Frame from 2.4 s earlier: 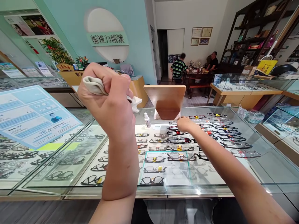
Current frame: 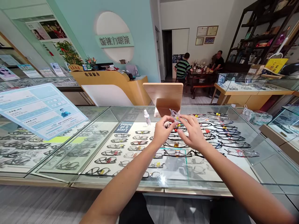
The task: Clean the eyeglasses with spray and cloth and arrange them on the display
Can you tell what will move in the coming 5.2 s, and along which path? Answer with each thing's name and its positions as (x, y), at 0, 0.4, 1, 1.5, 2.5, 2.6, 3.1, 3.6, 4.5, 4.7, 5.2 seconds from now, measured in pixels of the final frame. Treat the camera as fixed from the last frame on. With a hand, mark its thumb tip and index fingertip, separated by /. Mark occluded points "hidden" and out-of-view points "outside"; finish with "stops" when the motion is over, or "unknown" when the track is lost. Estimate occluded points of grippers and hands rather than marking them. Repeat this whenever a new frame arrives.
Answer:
clear-framed eyeglasses: (176, 116) (173, 117) (180, 122) (184, 123) (188, 120) (189, 120) (194, 113) (204, 110) (197, 113) (191, 116) (184, 120)
beige cleaning cloth: (167, 124) (167, 125) (172, 130) (172, 130) (172, 130) (174, 132) (171, 128) (166, 128) (158, 128) (162, 132) (161, 131)
small white spray bottle: (147, 117) (147, 117) (147, 117) (147, 117) (147, 117) (147, 117) (147, 117) (146, 116) (154, 112) (161, 115) (164, 120)
left hand: (179, 122)/(174, 122) (175, 122)/(173, 121) (179, 128)/(180, 126) (177, 126)/(179, 126) (181, 129)/(181, 123) (183, 131)/(185, 127) (180, 125)/(179, 125) (156, 113)/(144, 115) (162, 112)/(159, 114) (168, 116)/(166, 116) (162, 110)/(168, 124)
right hand: (178, 131)/(176, 119) (178, 131)/(174, 120) (182, 121)/(181, 124) (185, 122)/(188, 124) (190, 117)/(189, 119) (189, 118)/(188, 120) (196, 113)/(195, 113) (205, 108)/(205, 111) (198, 113)/(197, 115) (192, 116)/(193, 119) (183, 123)/(185, 126)

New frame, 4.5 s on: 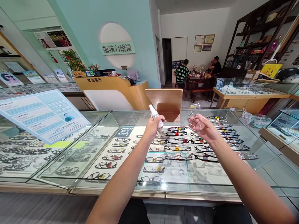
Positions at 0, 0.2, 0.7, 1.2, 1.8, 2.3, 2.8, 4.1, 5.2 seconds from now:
clear-framed eyeglasses: (196, 116) (191, 119) (184, 123) (183, 124) (189, 121) (188, 121) (189, 121) (185, 122) (185, 120)
beige cleaning cloth: (159, 131) (164, 135) (163, 134) (166, 127) (154, 119) (147, 121) (145, 119) (179, 137) (182, 135)
small white spray bottle: (156, 116) (163, 119) (165, 123) (171, 126) (158, 114) (150, 120) (152, 121) stops
left hand: (163, 115)/(161, 118) (169, 120)/(167, 120) (163, 114)/(169, 127) (175, 124)/(171, 132) (162, 117)/(158, 115) (153, 122)/(150, 123) (153, 120)/(144, 118) (182, 126)/(178, 127) (189, 133)/(188, 135)
right hand: (197, 116)/(196, 118) (192, 119)/(192, 122) (183, 126)/(185, 129) (182, 127)/(184, 129) (191, 120)/(190, 122) (190, 120)/(189, 122) (189, 120)/(190, 123) (186, 123)/(186, 126) (186, 124)/(186, 126)

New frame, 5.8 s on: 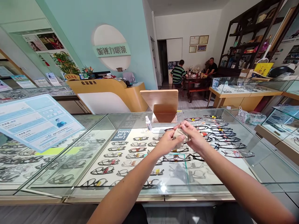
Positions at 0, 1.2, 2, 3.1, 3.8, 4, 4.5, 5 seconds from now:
clear-framed eyeglasses: (180, 122) (182, 121) (180, 122) (175, 124) (175, 125) (175, 125) (176, 130) (177, 129)
beige cleaning cloth: (180, 136) (179, 137) (182, 137) (170, 132) (168, 129) (170, 131) (169, 133) (171, 132)
left hand: (186, 136)/(182, 140) (180, 128)/(180, 136) (181, 131)/(183, 133) (164, 119)/(172, 124) (170, 121)/(168, 124) (174, 128)/(171, 124) (177, 131)/(174, 130) (174, 125)/(175, 128)
right hand: (182, 125)/(182, 128) (180, 128)/(183, 130) (181, 126)/(182, 129) (176, 132)/(176, 135) (175, 134)/(177, 137) (176, 134)/(177, 136) (175, 137)/(177, 140) (178, 133)/(179, 136)

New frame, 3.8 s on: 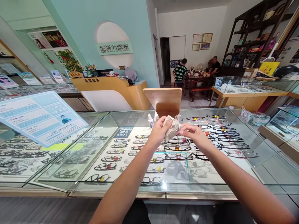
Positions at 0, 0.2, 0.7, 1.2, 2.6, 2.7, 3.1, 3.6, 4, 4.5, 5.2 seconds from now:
clear-framed eyeglasses: (178, 123) (179, 123) (180, 129) (181, 127) (179, 131) (179, 132) (188, 121) (180, 121) (183, 120) (194, 104) (186, 87)
beige cleaning cloth: (171, 128) (173, 129) (172, 131) (175, 130) (174, 135) (173, 135) (172, 131) (183, 132) (185, 139) (163, 120) (153, 100)
left hand: (174, 120)/(172, 122) (178, 126)/(174, 122) (180, 129)/(177, 129) (177, 123)/(178, 127) (177, 122)/(173, 131) (175, 120)/(173, 131) (170, 116)/(172, 122) (180, 125)/(184, 127) (186, 130)/(185, 134) (178, 116)/(171, 114) (181, 96)/(162, 75)
right hand: (178, 132)/(180, 136) (180, 132)/(181, 135) (179, 135)/(181, 138) (181, 131)/(182, 134) (178, 135)/(181, 139) (178, 136)/(180, 139) (189, 122)/(190, 125) (183, 128)/(180, 130) (187, 125)/(184, 126) (197, 107)/(195, 114) (196, 94)/(204, 77)

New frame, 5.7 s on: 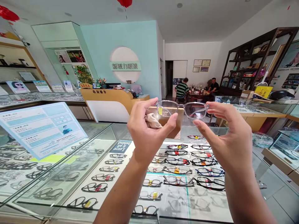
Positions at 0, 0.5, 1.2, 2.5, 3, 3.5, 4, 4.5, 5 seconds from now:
clear-framed eyeglasses: (182, 109) (187, 105) (187, 106) (186, 108) (188, 106) (190, 106) (185, 104) (186, 104) (187, 106)
beige cleaning cloth: (153, 120) (156, 117) (156, 118) (157, 119) (157, 115) (159, 116) (158, 119) (159, 117) (160, 121)
left hand: (177, 114)/(159, 101) (178, 114)/(165, 99) (179, 113)/(165, 101) (180, 115)/(165, 102) (180, 113)/(167, 101) (181, 113)/(169, 98) (180, 114)/(161, 97) (180, 112)/(163, 97) (182, 116)/(162, 99)
right hand: (198, 120)/(205, 105) (200, 116)/(208, 102) (204, 116)/(207, 102) (199, 118)/(202, 107) (203, 115)/(208, 99) (201, 117)/(212, 97) (201, 115)/(205, 95) (202, 115)/(207, 97) (213, 110)/(208, 99)

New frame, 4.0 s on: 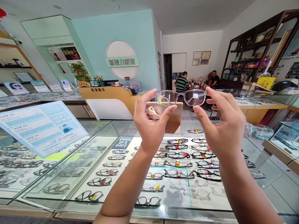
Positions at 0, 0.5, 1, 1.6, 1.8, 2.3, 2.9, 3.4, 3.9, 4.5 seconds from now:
clear-framed eyeglasses: (181, 97) (182, 97) (183, 99) (185, 100) (185, 100) (185, 100) (183, 101) (185, 103) (183, 104) (176, 123)
beige cleaning cloth: (154, 113) (155, 111) (155, 116) (156, 115) (156, 114) (158, 114) (155, 114) (168, 127) (170, 129) (136, 111)
left hand: (177, 107)/(156, 90) (177, 106)/(159, 90) (179, 110)/(156, 92) (180, 109)/(159, 92) (180, 109)/(160, 91) (182, 110)/(161, 91) (179, 106)/(159, 95) (176, 101)/(180, 106) (182, 107)/(184, 117) (152, 107)/(144, 114)
right hand: (199, 108)/(203, 86) (199, 108)/(204, 88) (211, 102)/(206, 90) (214, 97)/(205, 93) (212, 96)/(204, 95) (211, 95)/(207, 95) (208, 97)/(202, 102) (189, 112)/(188, 108) (184, 118)/(184, 117) (176, 128)/(178, 129)

